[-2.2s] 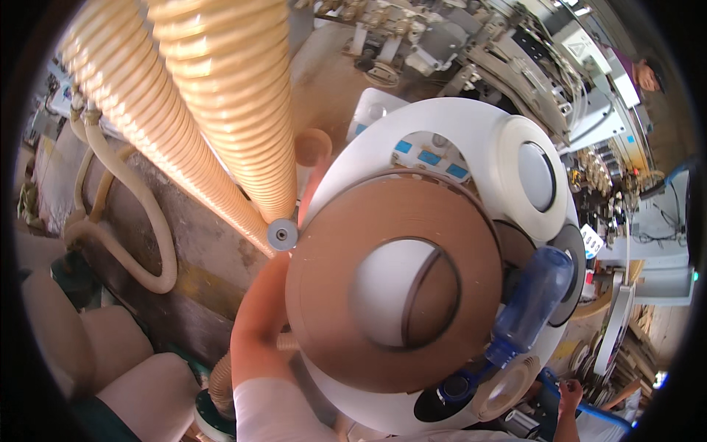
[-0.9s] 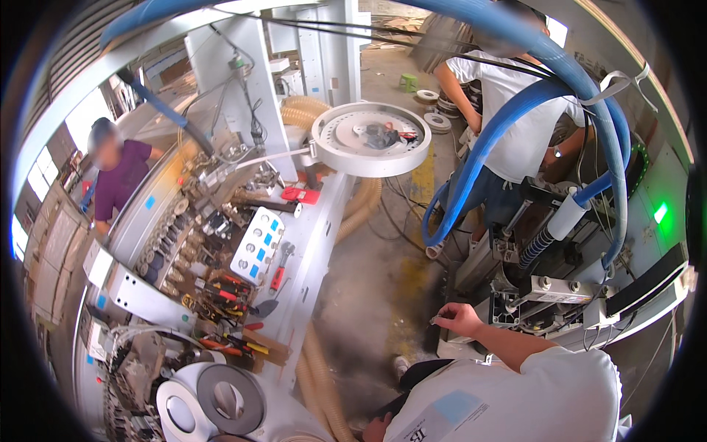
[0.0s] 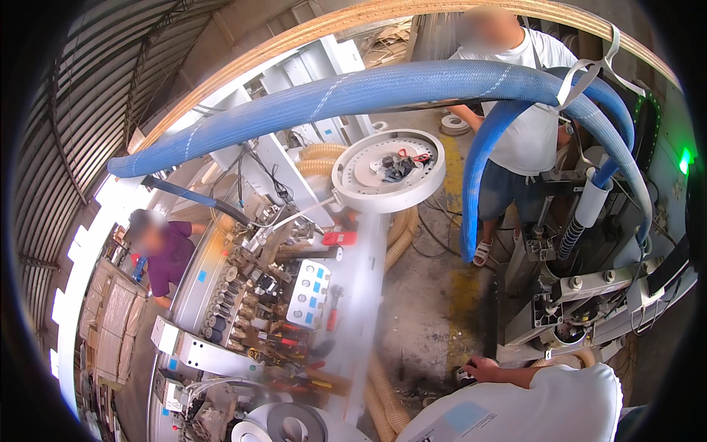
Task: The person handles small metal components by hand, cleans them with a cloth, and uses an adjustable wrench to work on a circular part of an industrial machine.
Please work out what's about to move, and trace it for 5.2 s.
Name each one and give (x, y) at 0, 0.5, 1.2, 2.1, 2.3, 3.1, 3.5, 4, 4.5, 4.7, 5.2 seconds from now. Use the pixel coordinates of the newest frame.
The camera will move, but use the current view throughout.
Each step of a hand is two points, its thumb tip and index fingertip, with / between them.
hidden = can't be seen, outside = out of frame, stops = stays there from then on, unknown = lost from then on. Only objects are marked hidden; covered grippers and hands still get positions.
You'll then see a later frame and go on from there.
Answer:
small silver metal coupling: hidden hidden hidden (383, 261) (378, 240) (385, 188) (366, 192) (362, 197) (366, 183) (365, 180) (357, 176)
left hand: (360, 310)/(351, 295) (387, 375)/(385, 367) (425, 382)/(425, 387) (381, 306)/(383, 308) (382, 303)/(383, 304) (383, 191)/(378, 184) (369, 193)/(367, 190) (363, 198)/(363, 198) (365, 182)/(369, 185) (364, 180)/(367, 181) (353, 176)/(359, 176)
right hand: (464, 368)/(468, 368) (454, 360)/(461, 354) (443, 325)/(447, 324) (385, 258)/(386, 260) (379, 235)/(382, 238) (389, 189)/(389, 189) (382, 182)/(386, 182) (403, 176)/(403, 171) stops

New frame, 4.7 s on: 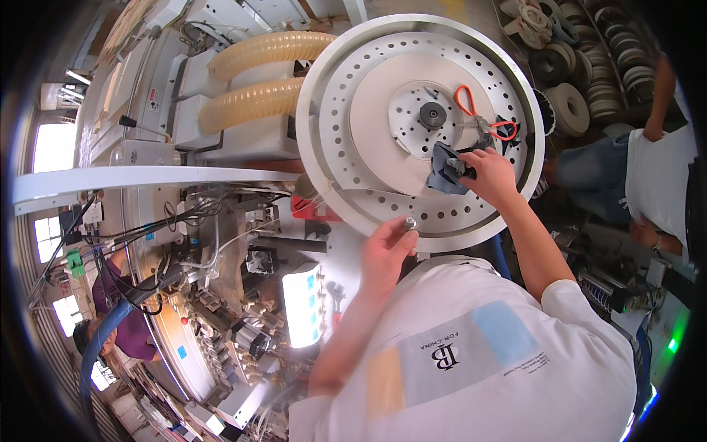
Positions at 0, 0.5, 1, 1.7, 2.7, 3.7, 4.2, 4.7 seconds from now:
small silver metal coupling: (410, 223) (397, 229) (435, 162) (443, 141) (434, 172) (429, 226) (429, 234) (437, 246)
gray metal elbow fitting: (456, 167) (459, 163) (458, 162) (470, 164) (494, 170) (470, 221) (470, 239) (475, 248)
dark gray cloth: (446, 170) (446, 170) (452, 171) (466, 171) (464, 168) (457, 178) stops
left hand: (411, 232)/(412, 220) (388, 232)/(399, 224) (435, 162)/(441, 160) (452, 140)/(449, 141) (437, 178)/(430, 165) (432, 237)/(419, 220) (429, 247)/(424, 220) (434, 256)/(431, 232)
right hand: (467, 181)/(462, 159) (466, 180)/(464, 157) (464, 180)/(465, 159) (479, 178)/(467, 161) (481, 190)/(489, 158) (465, 240)/(459, 201) (459, 254)/(460, 222) (460, 265)/(470, 236)

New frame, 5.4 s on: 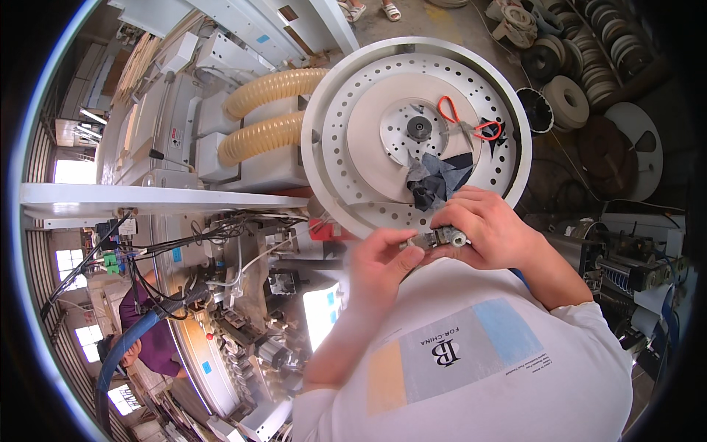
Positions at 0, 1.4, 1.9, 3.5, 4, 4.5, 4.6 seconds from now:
small silver metal coupling: (420, 241) (414, 242) (425, 251) (426, 267) (431, 265) (418, 265) (422, 270)
gray metal elbow fitting: (450, 236) (446, 230) (451, 235) (458, 258) (456, 268) (450, 260) (448, 274)
left hand: (417, 249)/(414, 232) (419, 249)/(413, 225) (430, 256)/(423, 232) (438, 273)/(423, 258) (420, 265)/(418, 278) (428, 272)/(413, 262) (420, 268)/(409, 269)
right hand: (436, 254)/(444, 225) (434, 249)/(435, 225) (440, 267)/(442, 242) (445, 279)/(449, 255) (442, 277)/(448, 256) (437, 274)/(438, 254) (438, 279)/(434, 260)

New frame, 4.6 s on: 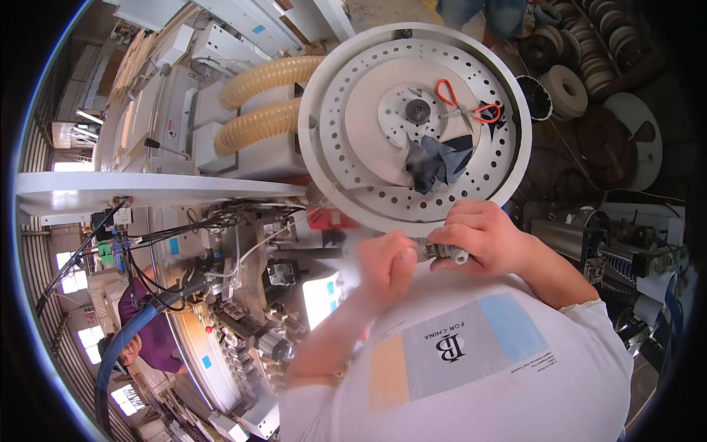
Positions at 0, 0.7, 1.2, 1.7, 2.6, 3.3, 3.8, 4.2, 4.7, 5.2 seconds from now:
small silver metal coupling: (424, 251) (410, 230) (399, 242) (416, 230) (443, 209) (446, 209) (445, 204) (449, 231) (437, 230) (437, 237)
gray metal elbow fitting: (452, 253) (468, 213) (465, 212) (460, 206) (465, 197) (463, 200) (459, 206) (456, 226) (468, 233) (466, 244)
left hand: (423, 248)/(411, 250) (390, 215)/(414, 246) (384, 236)/(412, 241) (438, 230)/(439, 220) (438, 219)/(440, 217) (445, 218)/(441, 204) (440, 217)/(437, 209) (433, 217)/(432, 217) (436, 246)/(435, 223) (442, 248)/(437, 229)
right hand: (442, 259)/(437, 239) (454, 235)/(451, 212) (464, 219)/(444, 217) (449, 212)/(437, 218) (457, 193)/(451, 216) (462, 184)/(447, 217) (461, 179)/(446, 213) (454, 196)/(444, 233) (449, 246)/(450, 212) (451, 239)/(452, 221)

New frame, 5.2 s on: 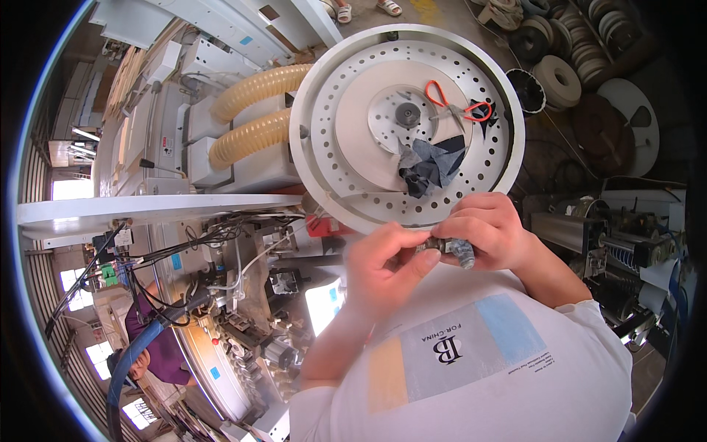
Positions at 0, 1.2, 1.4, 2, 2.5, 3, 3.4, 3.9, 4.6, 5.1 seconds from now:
small silver metal coupling: (429, 245) hidden hidden hidden hidden (399, 258) (411, 260) (415, 270) (414, 262) (413, 251)
gray metal elbow fitting: (458, 251) (466, 217) (464, 221) (459, 219) (465, 203) (464, 208) (468, 222) (468, 257) (449, 262) (444, 247)
left hand: (435, 256)/(428, 237) (420, 252)/(412, 255) (405, 247)/(397, 242) (423, 239)/(425, 220) (391, 250)/(397, 208) (408, 263)/(413, 241) (421, 272)/(419, 244) (425, 281)/(417, 253) (416, 274)/(415, 253) (406, 266)/(414, 249)
right hand: (443, 246)/(442, 229) (457, 231)/(448, 226) (459, 233)/(445, 226) (454, 229)/(439, 223) (461, 205)/(447, 203) (466, 211)/(448, 213) (460, 244)/(447, 226) (453, 276)/(450, 249) (441, 272)/(433, 243) (445, 255)/(429, 234)

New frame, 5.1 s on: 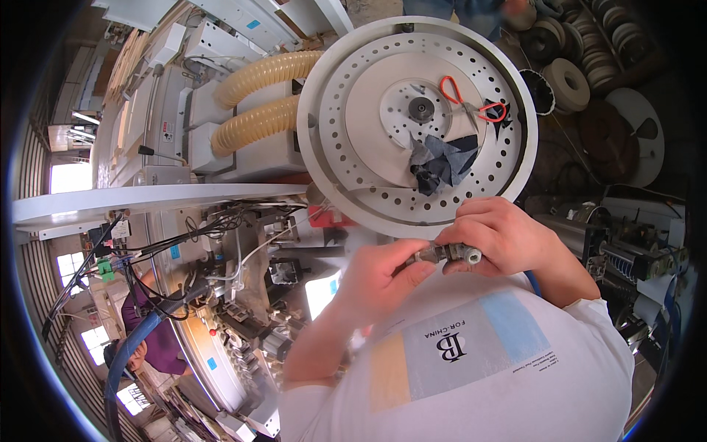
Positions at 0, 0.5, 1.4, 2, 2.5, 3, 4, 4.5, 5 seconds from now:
small silver metal coupling: (428, 254) (427, 248) (433, 254) (431, 255) (434, 271) (445, 279) (438, 295) (429, 276) hidden
gray metal elbow fitting: (461, 253) (457, 235) (460, 246) (458, 258) (459, 276) (465, 284) (462, 296) (447, 271) (430, 282)
left hand: (420, 269)/(428, 252) (425, 263)/(426, 235) (430, 264)/(433, 237) (424, 276)/(432, 253) (435, 281)/(442, 274) (443, 297)/(429, 292) (441, 317)/(430, 308) (429, 285)/(415, 280) (429, 291)/(437, 292)
right hand: (460, 260)/(447, 239) (449, 260)/(449, 236) (451, 269)/(450, 239) (453, 266)/(448, 244) (460, 267)/(447, 258) (475, 267)/(481, 261) (475, 278)/(468, 273) (446, 282)/(446, 263) (434, 295)/(434, 282)

